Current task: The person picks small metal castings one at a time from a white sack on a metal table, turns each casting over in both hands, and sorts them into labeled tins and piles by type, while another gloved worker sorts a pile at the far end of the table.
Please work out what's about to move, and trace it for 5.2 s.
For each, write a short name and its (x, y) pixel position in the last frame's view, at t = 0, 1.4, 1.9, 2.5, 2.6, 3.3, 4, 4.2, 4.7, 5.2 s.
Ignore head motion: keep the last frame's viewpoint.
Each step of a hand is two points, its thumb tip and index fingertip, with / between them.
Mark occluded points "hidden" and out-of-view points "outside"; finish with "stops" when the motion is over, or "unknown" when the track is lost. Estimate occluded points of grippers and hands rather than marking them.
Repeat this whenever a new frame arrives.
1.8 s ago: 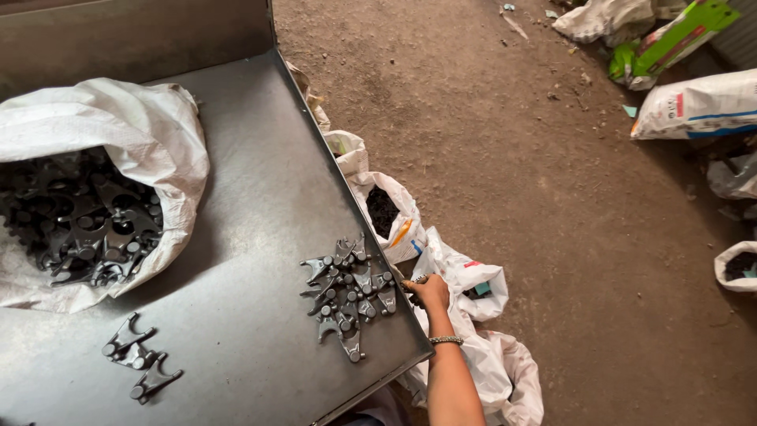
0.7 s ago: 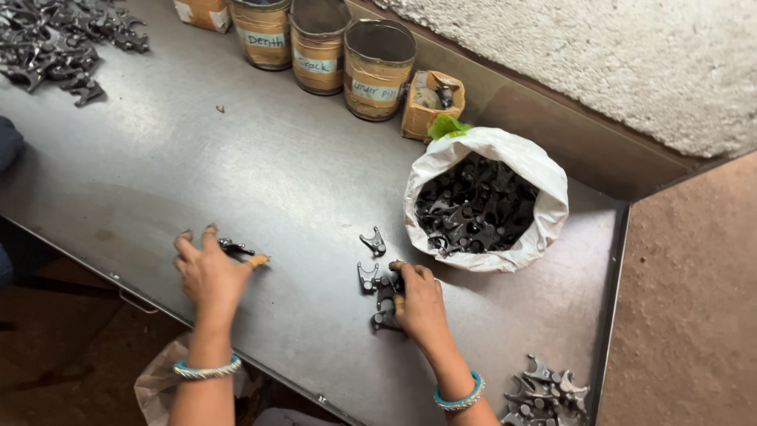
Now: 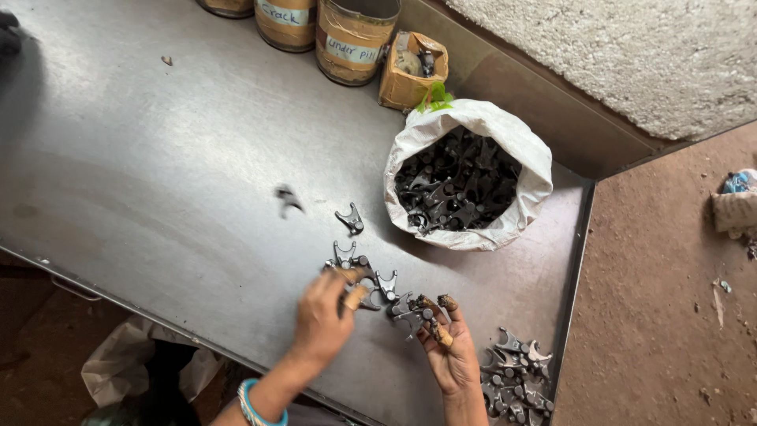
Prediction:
forked metal casting: (387, 285) (387, 285) (387, 285) (386, 282) (384, 283) (379, 303) hidden hidden hidden hidden
bunch of metal castings: hidden hidden (355, 316) (332, 305) (319, 300) (355, 318) (339, 315) (354, 318) (363, 325) (313, 303)
left hand: (360, 291)/(355, 275) (345, 300)/(349, 289) (370, 318)/(367, 294) (341, 290)/(346, 276) (333, 288)/(332, 264) (352, 295)/(364, 290) (333, 292)/(342, 284) (351, 295)/(361, 290) (354, 297)/(373, 293) (295, 282)/(315, 276)
right hand: (437, 325)/(445, 298) (378, 335)/(399, 319) (445, 331)/(444, 323) (384, 295)/(394, 282) (384, 294)/(394, 283) (404, 302)/(399, 295) (406, 319)/(423, 295) (416, 309)/(427, 297) (425, 310)/(419, 304) (361, 303)/(369, 284)

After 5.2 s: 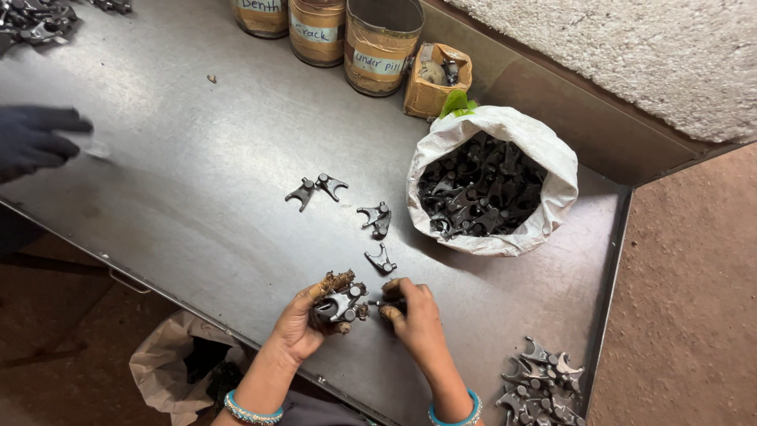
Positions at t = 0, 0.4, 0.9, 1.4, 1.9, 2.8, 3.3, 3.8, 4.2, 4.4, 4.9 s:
forked metal casting: (330, 186) (330, 186) (330, 186) (330, 186) (330, 186) (363, 186) (384, 201) (384, 201) (391, 199) (397, 208) (396, 240)
forked metal casting: (302, 193) (302, 193) (302, 193) (302, 193) (302, 193) (344, 208) (395, 282) hidden hidden hidden hidden
forked metal casting: hidden (285, 217) (285, 217) (285, 217) (285, 217) (331, 230) (388, 298) hidden hidden hidden hidden
forked metal casting: (373, 214) (373, 214) (373, 214) (373, 214) (373, 214) (373, 214) (417, 268) hidden hidden hidden hidden
forked metal casting: (381, 259) (381, 259) (381, 259) (381, 259) (381, 259) (381, 259) (420, 285) hidden hidden hidden hidden
forked metal casting: hidden (388, 293) (388, 293) (388, 293) (388, 293) (384, 293) (440, 330) hidden hidden hidden hidden
forked metal casting: (388, 302) (423, 298) (446, 293) (481, 266) (488, 310) (570, 321) stops
bunch of metal castings: (338, 306) (356, 318) (361, 314) (473, 181) hidden hidden hidden hidden hidden hidden hidden
left hand: (322, 285)/(341, 280) (345, 292)/(363, 291) (350, 287)/(369, 288) (471, 180)/(470, 159) (295, 249)/(283, 175) (323, 250)/(349, 184) (371, 322)/(406, 256) (382, 270)/(393, 271) (402, 230)/(397, 196) (401, 238)/(403, 216) (404, 270)/(407, 253)
right hand: (386, 308)/(393, 290) (424, 313)/(444, 292) (460, 301)/(456, 295) (498, 270)/(490, 267) (499, 316)/(500, 309) (370, 304)/(387, 295) (448, 326)/(442, 326) (414, 289)/(421, 275) (433, 303)/(447, 295) (435, 329)/(458, 310) (441, 330)/(460, 318)

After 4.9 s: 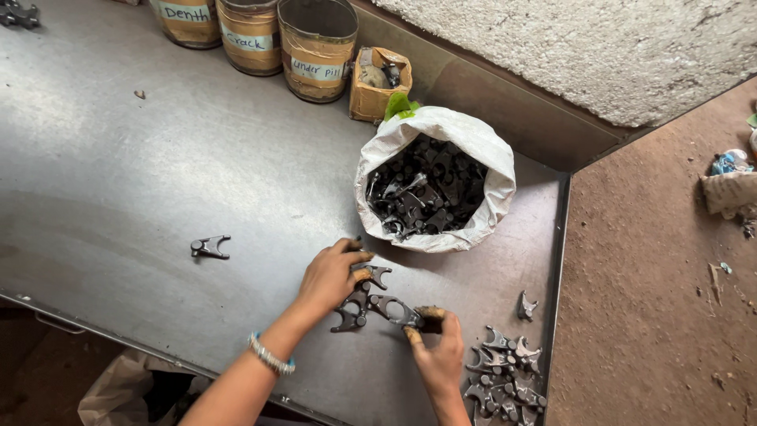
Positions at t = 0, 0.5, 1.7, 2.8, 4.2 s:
left hand: (368, 274)/(369, 257) (359, 321)/(353, 300) (315, 269)/(313, 227) (364, 334)/(361, 342) (365, 329)/(365, 334)
right hand: (410, 329)/(427, 314) (416, 331)/(433, 318) (389, 295)/(389, 281) (396, 349)/(404, 322) (408, 330)/(413, 305)

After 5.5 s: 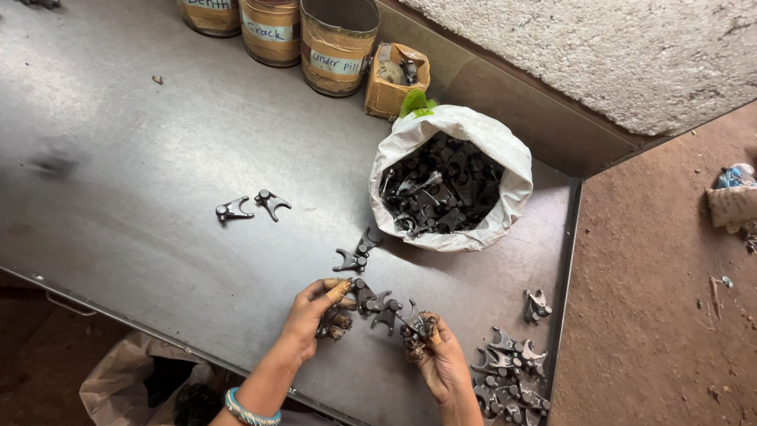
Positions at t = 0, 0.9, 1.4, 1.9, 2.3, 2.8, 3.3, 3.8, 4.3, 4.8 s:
forked metal casting: (368, 241) (368, 241) (368, 241) (368, 241) (368, 241) (368, 241) (368, 241) (388, 275) (416, 309) hidden
forked metal casting: (387, 314) (406, 326) (415, 325) (502, 293) (528, 293) stops
forked metal casting: (368, 297) (368, 297) (368, 297) (368, 297) (368, 297) (417, 319) (403, 318) hidden hidden hidden
bunch of metal castings: (332, 317) (330, 319) (334, 325) (324, 292) (348, 269) (360, 337) (361, 336) (343, 322) (350, 322) (337, 317)
left hand: (341, 288)/(349, 286) (319, 289)/(342, 294) (325, 293)/(350, 302) (334, 276)/(338, 267) (373, 262)/(368, 253) (373, 311)/(384, 309) (363, 310)/(376, 314) (332, 302)/(347, 302) (335, 303)/(354, 301) (315, 295)/(345, 290)
right hand: (429, 324)/(424, 316) (407, 338)/(422, 321) (416, 335)/(434, 322) (476, 290)/(490, 282) (388, 315)/(392, 299) (429, 329)/(434, 302) (414, 322)/(411, 308) (391, 282)/(384, 263) (424, 315)/(431, 287) (377, 288)/(370, 274)

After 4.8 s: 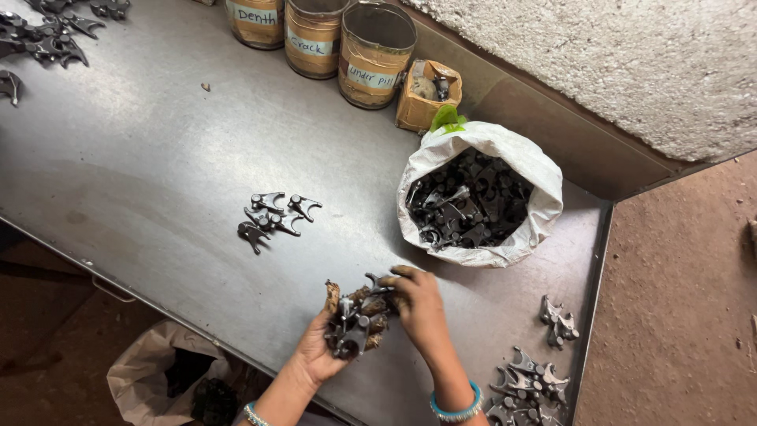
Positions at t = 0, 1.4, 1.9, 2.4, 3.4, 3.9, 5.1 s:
bunch of metal castings: (355, 324) (357, 330) (403, 276) hidden hidden hidden hidden
forked metal casting: hidden (432, 320) (444, 323) (455, 330) (535, 329) stops
forked metal casting: hidden hidden (385, 320) (385, 320) (381, 315) (424, 330) hidden
bunch of metal castings: (274, 218) (274, 218) (274, 218) (274, 218) (292, 217) (377, 294) (385, 295)
left hand: (335, 301)/(364, 298) (339, 306)/(359, 306) (388, 238)/(418, 244) (441, 215)/(436, 195) (271, 237)/(286, 184) (360, 310)/(371, 255) (375, 306)/(390, 318)
right hand: (396, 298)/(390, 283) (425, 342)/(436, 334) (435, 345)/(447, 339) (448, 353)/(462, 345) (373, 328)/(384, 305) (438, 337)/(445, 317) (416, 363)/(429, 341)

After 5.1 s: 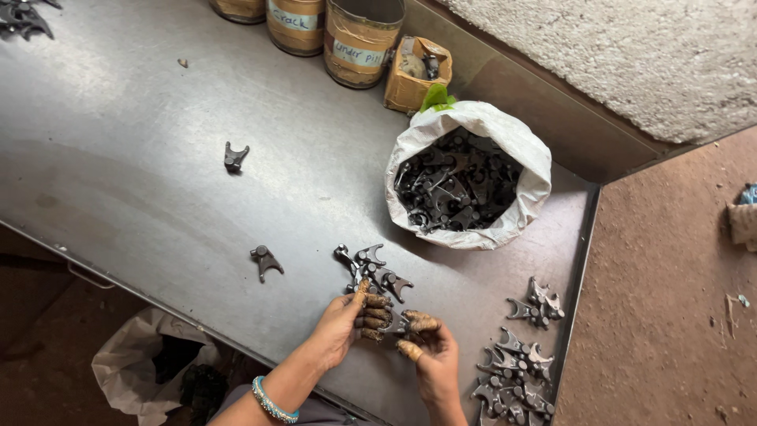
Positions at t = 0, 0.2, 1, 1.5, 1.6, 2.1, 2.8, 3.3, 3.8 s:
forked metal casting: (266, 262) (266, 262) (266, 262) (266, 262) (257, 227) (285, 222) (342, 302) hidden hidden
forked metal casting: (235, 157) (235, 157) (235, 157) (235, 157) (235, 157) (283, 193) (355, 260) stops
left hand: (364, 290)/(379, 301) (365, 289)/(380, 300) (374, 302)/(370, 293) (268, 264)/(210, 186) (262, 244)/(208, 160) (288, 252)/(294, 192) (363, 304)/(358, 279) (345, 296)/(352, 296) (360, 299)/(368, 301)
right hand: (405, 345)/(418, 324) (402, 350)/(414, 322) (432, 332)/(439, 320) (416, 301)/(421, 275) (396, 299)/(394, 271) (419, 306)/(426, 294) (430, 323)/(430, 307) (395, 302)/(392, 281) (445, 324)/(451, 300)

